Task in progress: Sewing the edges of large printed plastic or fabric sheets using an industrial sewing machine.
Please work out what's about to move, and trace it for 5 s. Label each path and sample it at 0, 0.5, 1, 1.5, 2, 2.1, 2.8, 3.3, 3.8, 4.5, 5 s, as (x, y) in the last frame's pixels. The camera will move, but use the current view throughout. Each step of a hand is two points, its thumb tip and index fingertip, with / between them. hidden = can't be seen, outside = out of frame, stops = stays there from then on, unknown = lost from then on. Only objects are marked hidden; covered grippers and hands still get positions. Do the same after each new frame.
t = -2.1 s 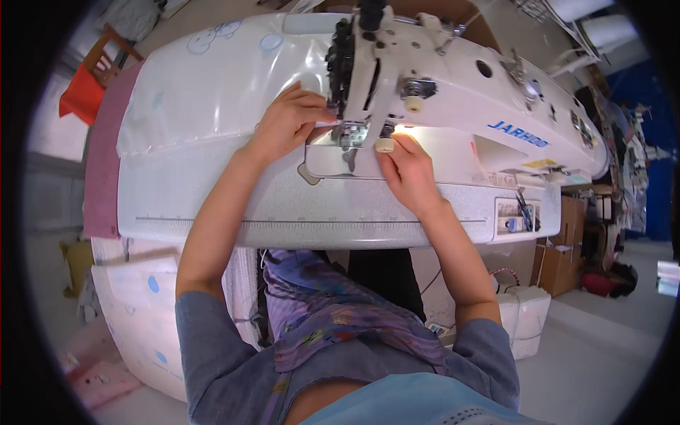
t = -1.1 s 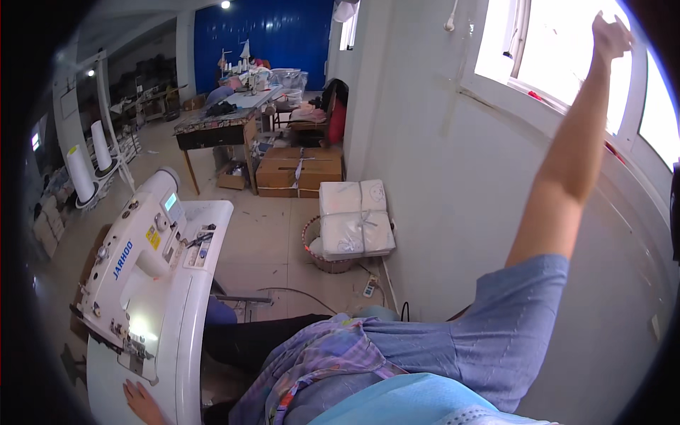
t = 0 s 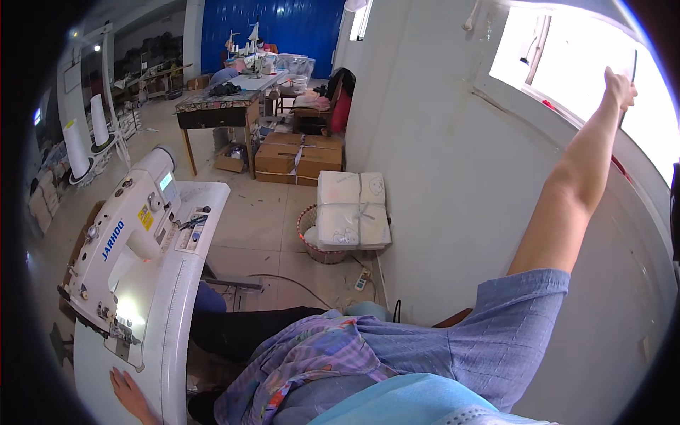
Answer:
white-framed sliding window pane: (651, 117) (626, 107) (548, 42) hidden hidden hidden hidden hidden hidden hidden hidden
left hand: (123, 374)/(112, 369) (121, 374)/(110, 368) (123, 386)/(110, 380) (123, 380)/(99, 375) (113, 382)/(99, 380) (131, 388)/(120, 386) outside outside outside unknown
right hand: (608, 66)/(621, 75) (579, 78)/(580, 71) (515, 17)/(520, 11) (165, 351)/(159, 353) (173, 369)/(167, 371) (167, 360)/(163, 362) (174, 354)/(170, 359) (185, 374)/(183, 379) (186, 376)/(183, 380) outside (204, 405)/(177, 388)

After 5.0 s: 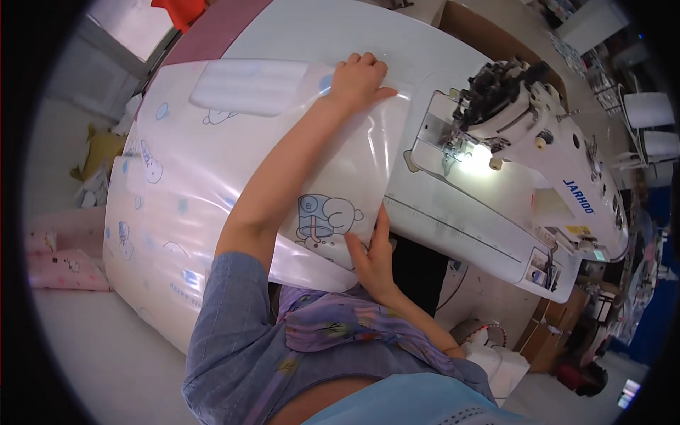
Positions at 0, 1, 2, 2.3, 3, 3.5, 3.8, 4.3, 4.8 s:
printed plastic sheet with pocket panel: (234, 170) (302, 139) (292, 134) (306, 138) (388, 176) (363, 179) (375, 173) (394, 209) (312, 200)
left hand: (389, 89)/(384, 70) (379, 89)/(370, 85) (380, 88)/(368, 87) (380, 110)/(378, 101) (440, 170)/(444, 146) (432, 174)/(435, 158) (425, 187)/(435, 165) (416, 170)/(427, 151) (239, 240)/(244, 231)
right hand: (350, 236)/(377, 199) (335, 241)/(331, 230) (339, 236)/(336, 227) (349, 243)/(363, 221) (368, 284)/(376, 257) (368, 289)/(372, 262) (381, 264)/(392, 236) (390, 253)/(409, 222) (374, 276)/(378, 258)

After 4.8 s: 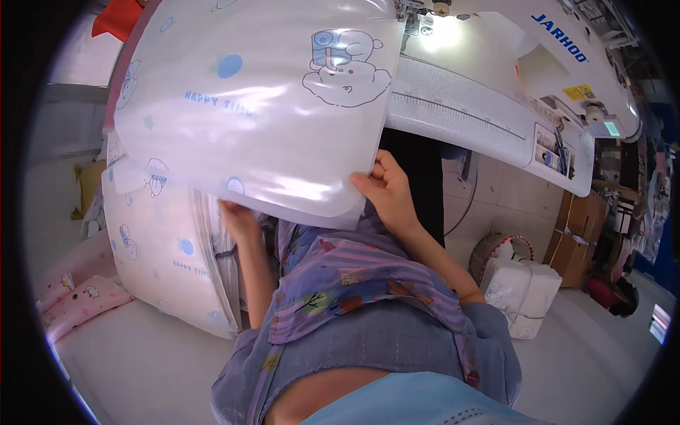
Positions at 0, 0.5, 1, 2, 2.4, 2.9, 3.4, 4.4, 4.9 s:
printed plastic sheet with pocket panel: (253, 101) (250, 105) (251, 74) outside (245, 18) (230, 82) (228, 84) (257, 83) (274, 104)
left hand: (223, 193)/(228, 184) (143, 198)/(153, 188) (147, 169)/(153, 162) (174, 67)/(165, 82) (182, 114)/(173, 119) (254, 189)/(254, 183) (352, 74)/(359, 54) (389, 74)/(388, 46) (203, 205)/(209, 188)
right hand: (355, 177)/(356, 157) (372, 188)/(382, 148) (376, 155)/(380, 120) (372, 81)/(376, 47) (385, 65)/(391, 37) (319, 170)/(316, 151) (296, 162)/(296, 146) (355, 166)/(350, 157) (358, 193)/(351, 183)

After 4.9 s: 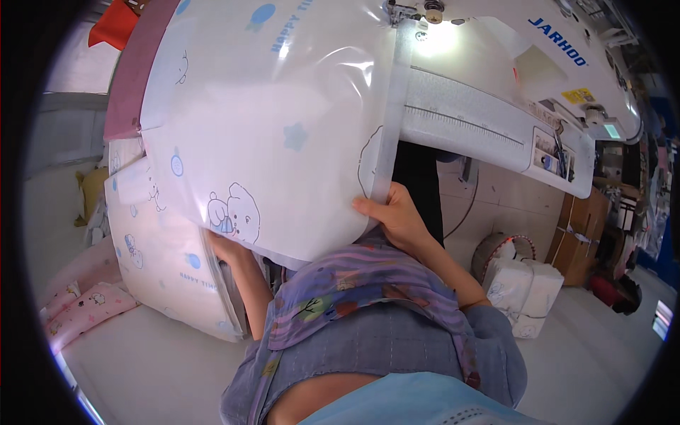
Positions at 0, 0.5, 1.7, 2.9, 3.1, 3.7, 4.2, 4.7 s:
printed plastic sheet with pocket panel: (271, 117) (261, 119) (271, 24) (233, 59) (212, 59) (246, 95) (249, 82) (259, 90)
left hand: (207, 215)/(212, 198) (151, 224)/(161, 209) (180, 90)/(175, 101) (256, 185)/(242, 172) (312, 40)/(316, 28) (377, 90)/(379, 54) (381, 89)/(384, 54) (348, 204)/(367, 169)
right hand: (355, 205)/(348, 194) (365, 213)/(379, 170) (374, 93)/(377, 67) (290, 148)/(283, 139) (271, 142)/(275, 126) (345, 179)/(344, 163) (352, 161)/(344, 158) (361, 185)/(353, 177)

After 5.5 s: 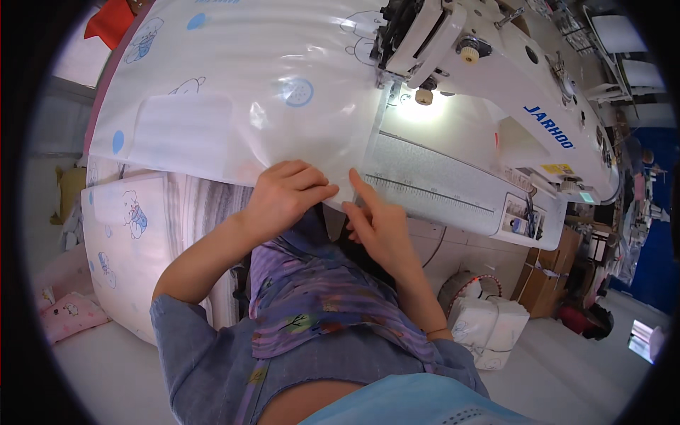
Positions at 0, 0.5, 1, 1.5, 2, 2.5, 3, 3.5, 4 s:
printed plastic sheet with pocket panel: (236, 85) (250, 42) (248, 26) (206, 79) (215, 169) (227, 167) (232, 135) (231, 114) (228, 120)
left hand: (316, 200)/(332, 188) (330, 123)/(351, 115) (276, 58)/(308, 44) (176, 155)/(206, 118) (358, 112)/(364, 93) (362, 131)/(371, 104) (340, 134)/(361, 127) (343, 87)/(365, 87) (344, 85)/(371, 78)
right hand: (349, 208)/(354, 171) (372, 145)/(368, 122) (380, 148)/(380, 126) (288, 244)/(279, 210) (301, 234)/(295, 226) (321, 243)/(321, 221) (326, 243)/(332, 215) (329, 235)/(334, 207) (343, 236)/(349, 204)

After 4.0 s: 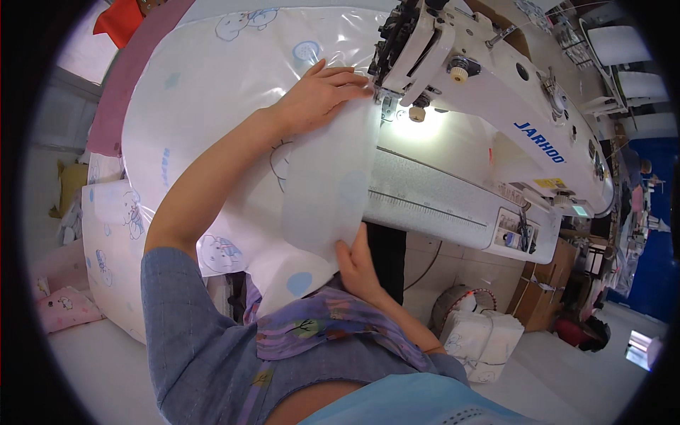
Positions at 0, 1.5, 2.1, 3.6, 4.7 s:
printed plastic sheet with pocket panel: (228, 130) (334, 217) (323, 186) (305, 143) (304, 107)
left hand: (342, 99)/(368, 93) (364, 168)/(372, 134) (219, 235)/(190, 206) (224, 246)/(239, 237) (177, 90)/(169, 91)
right hand: (337, 247)/(344, 216) (411, 176)/(392, 147) (403, 168)/(396, 135) (398, 237)/(395, 210) (402, 145)/(388, 129)

